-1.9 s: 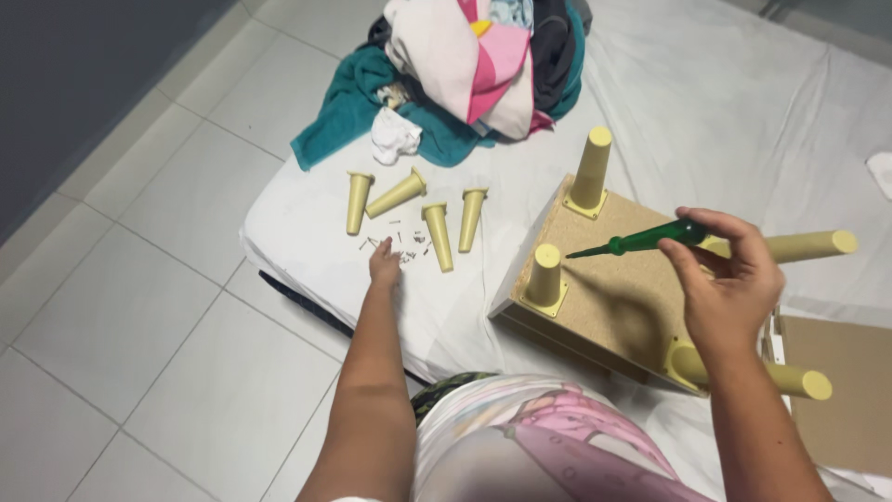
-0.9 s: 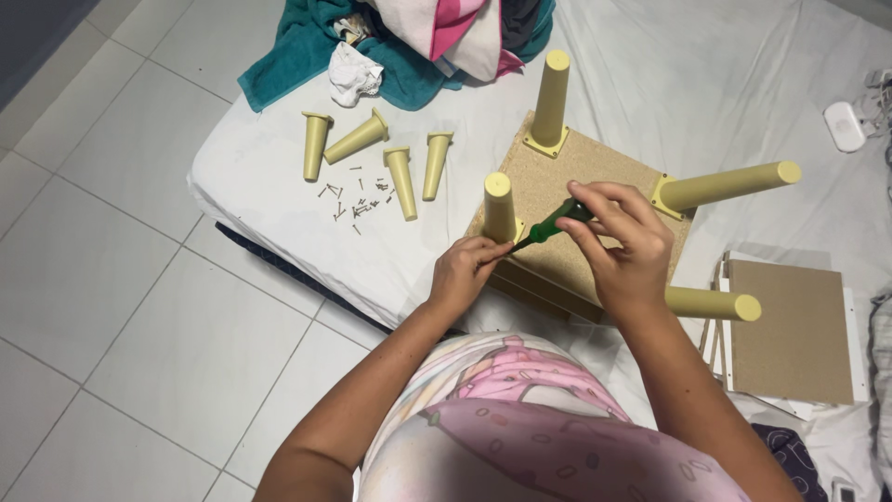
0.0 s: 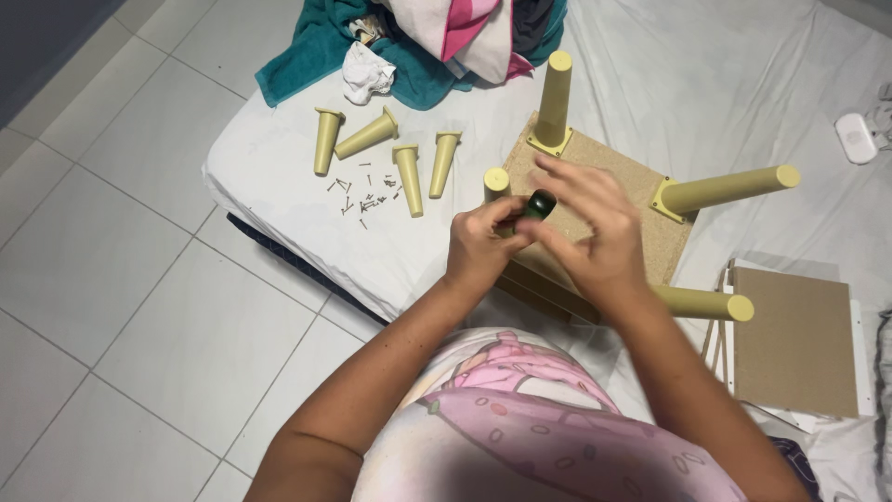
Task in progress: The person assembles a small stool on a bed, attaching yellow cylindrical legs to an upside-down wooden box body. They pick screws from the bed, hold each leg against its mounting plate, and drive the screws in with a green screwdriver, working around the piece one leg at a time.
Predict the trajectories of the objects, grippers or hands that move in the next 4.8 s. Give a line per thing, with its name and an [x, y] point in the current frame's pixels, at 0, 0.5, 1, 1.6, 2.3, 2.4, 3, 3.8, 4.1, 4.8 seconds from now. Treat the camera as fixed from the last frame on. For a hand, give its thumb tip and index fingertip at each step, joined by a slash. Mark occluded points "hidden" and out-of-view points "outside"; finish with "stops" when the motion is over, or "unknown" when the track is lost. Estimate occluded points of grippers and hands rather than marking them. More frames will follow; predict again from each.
green screwdriver: [537, 208] [525, 229] [541, 206] [546, 202] [549, 200] [550, 203] [552, 207] [547, 214] [547, 219] [606, 205]
left hand: [532, 229]/[526, 201] [546, 246]/[526, 191] [562, 212]/[534, 187] [554, 217]/[533, 189] [560, 211]/[533, 191] [568, 213]/[540, 188] [564, 219]/[539, 193] [547, 249]/[528, 211] [513, 258]/[515, 235] [526, 241]/[513, 239]
right hand: [525, 227]/[536, 178] [547, 231]/[527, 214] [531, 199]/[552, 178] [537, 221]/[564, 174] [540, 214]/[572, 182] [543, 208]/[565, 189] [540, 211]/[559, 183] [559, 210]/[556, 179] [577, 207]/[581, 198] [645, 203]/[668, 182]

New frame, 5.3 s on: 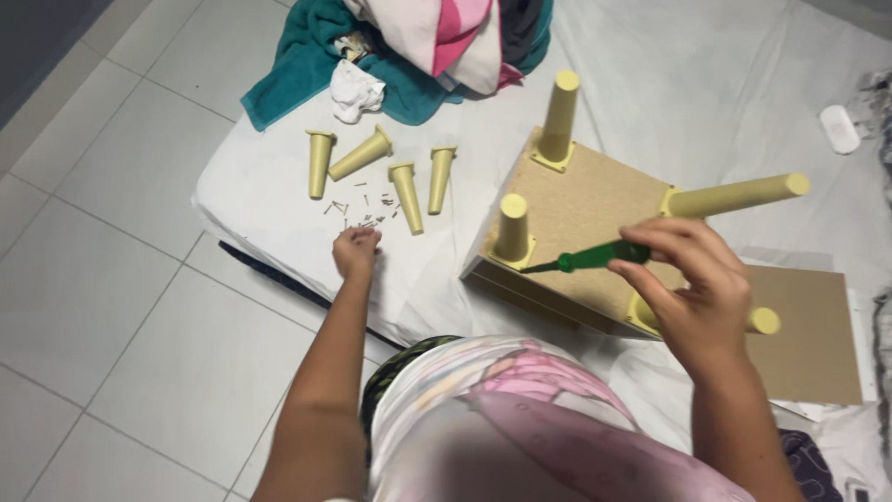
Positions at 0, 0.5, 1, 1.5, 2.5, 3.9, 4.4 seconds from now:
green screwdriver: [585, 259] [530, 250] [526, 242] [521, 240] [519, 222] [515, 208] [513, 197]
left hand: [381, 231]/[373, 229] [444, 258]/[447, 250] [484, 260]/[493, 244] [484, 262]/[492, 247] [528, 225]/[509, 205] [537, 210]/[510, 174] [530, 201]/[498, 197]
right hand: [614, 263]/[628, 229] [544, 268]/[547, 243] [539, 247]/[545, 222] [532, 236]/[533, 212] [535, 230]/[522, 210] [533, 206]/[510, 186] [505, 200]/[529, 170]

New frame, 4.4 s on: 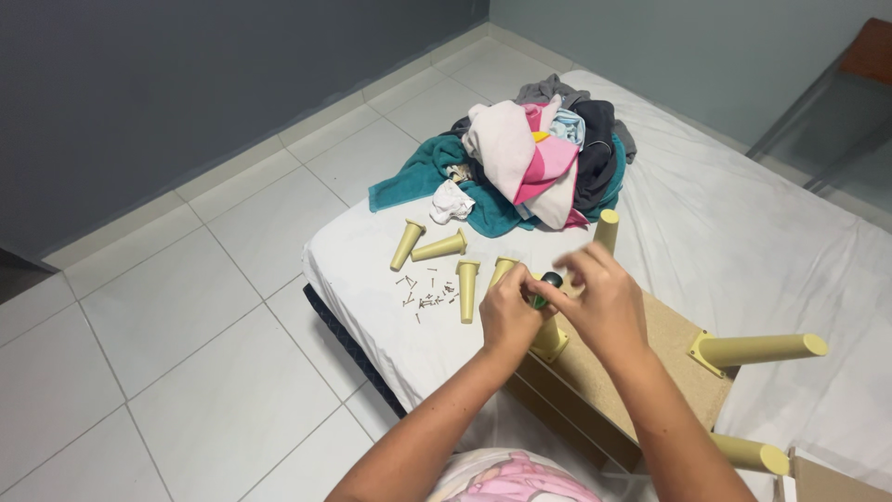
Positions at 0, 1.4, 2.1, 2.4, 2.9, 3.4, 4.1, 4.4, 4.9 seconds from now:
left hand: [559, 301]/[532, 289] [549, 312]/[533, 291] [551, 313]/[545, 277] [551, 309]/[533, 294] [542, 314]/[544, 281] [549, 312]/[538, 287] [557, 311]/[549, 278] [554, 308]/[538, 288] [551, 302]/[539, 264]
right hand: [534, 286]/[559, 269] [536, 320]/[533, 266] [558, 313]/[533, 287] [530, 305]/[550, 289] [557, 324]/[529, 297] [542, 299]/[552, 277] [545, 298]/[553, 272] [543, 312]/[541, 269] [544, 295]/[546, 258]

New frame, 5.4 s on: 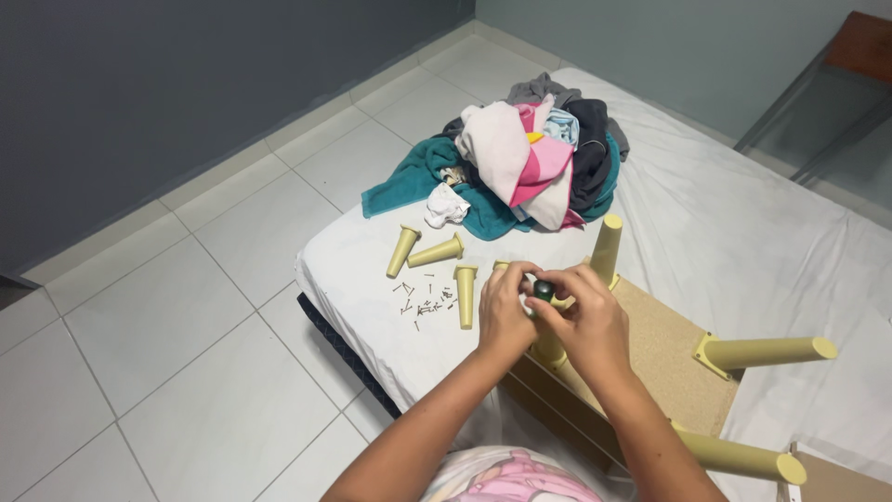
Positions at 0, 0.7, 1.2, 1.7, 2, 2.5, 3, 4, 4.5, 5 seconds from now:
green screwdriver: [539, 294] [537, 312] [542, 312] [552, 317] [647, 339] [697, 361] [690, 385] [657, 344] [726, 410] [727, 410]
yellow tapered plastic leg: [546, 343] [546, 343] [546, 343] [546, 343] [546, 343] [546, 343] [519, 313] [410, 259] stops
left hand: [549, 306]/[535, 273] [522, 350]/[525, 339] [531, 349]/[530, 340] [525, 353]/[524, 349] [504, 336]/[501, 333] [423, 297]/[404, 279] [521, 316]/[528, 290] [478, 288]/[475, 261] [636, 418]/[671, 415] [622, 413]/[665, 415]
right hand: [530, 301]/[539, 274] [544, 305]/[531, 275] [549, 306]/[541, 274] [565, 307]/[562, 276] [698, 300]/[688, 275] [748, 338]/[749, 317] [742, 362]/[738, 343] [696, 334]/[718, 330] [749, 406]/[778, 401] [747, 400]/[777, 398]

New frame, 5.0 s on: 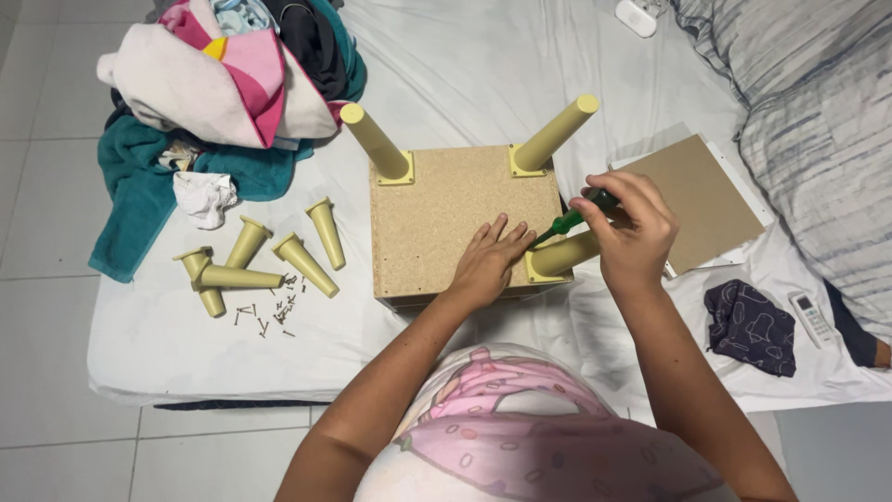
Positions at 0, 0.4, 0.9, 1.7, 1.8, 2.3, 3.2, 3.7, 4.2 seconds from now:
green screwdriver: [569, 220] [563, 219] [559, 219] [559, 229] [556, 227] [551, 222] [558, 223] [547, 202] [544, 211]
left hand: [507, 258]/[533, 232] [504, 263]/[531, 232] [552, 246]/[562, 185] [554, 240]/[558, 229] [556, 239]/[557, 219] [569, 236]/[552, 197] [565, 238]/[574, 215] [562, 211]/[533, 199] [536, 209]/[515, 204]
right hand: [576, 200]/[592, 182] [566, 193]/[580, 174] [542, 213]/[558, 193] [547, 175]/[571, 213] [535, 195]/[538, 212] [568, 218]/[553, 196] [568, 226]/[548, 201] [547, 212]/[547, 183] [562, 258]/[543, 188]

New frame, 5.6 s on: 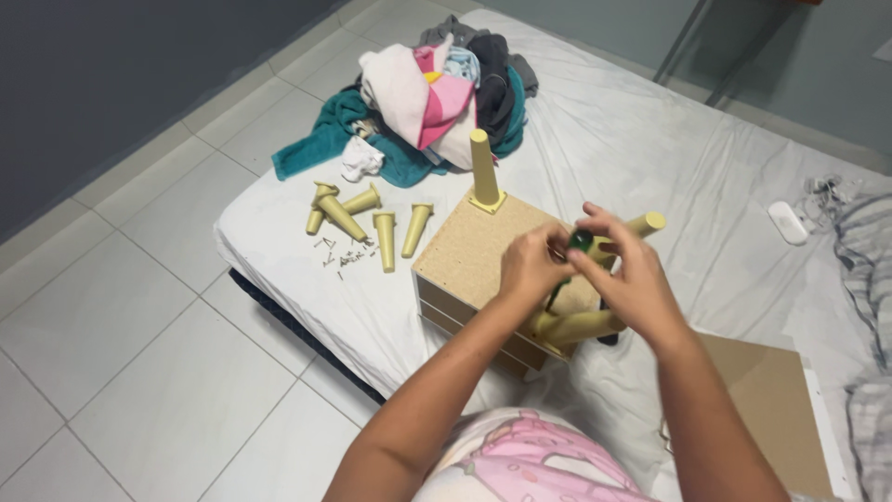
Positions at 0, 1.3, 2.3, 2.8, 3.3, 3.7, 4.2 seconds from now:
green screwdriver: [570, 259] [572, 276] [602, 266] [698, 271] [607, 298] [585, 310] [579, 314]
left hand: [583, 264]/[567, 247] [531, 317]/[543, 297] [550, 313]/[543, 304] [366, 277]/[361, 276] [411, 261]/[407, 249] [536, 341]/[548, 333] [540, 341]/[545, 334]
right hand: [574, 258]/[582, 228] [582, 271]/[586, 235] [624, 258]/[643, 225] [754, 271]/[776, 240] [626, 295]/[657, 275] [597, 299]/[618, 276] [581, 302]/[598, 280]

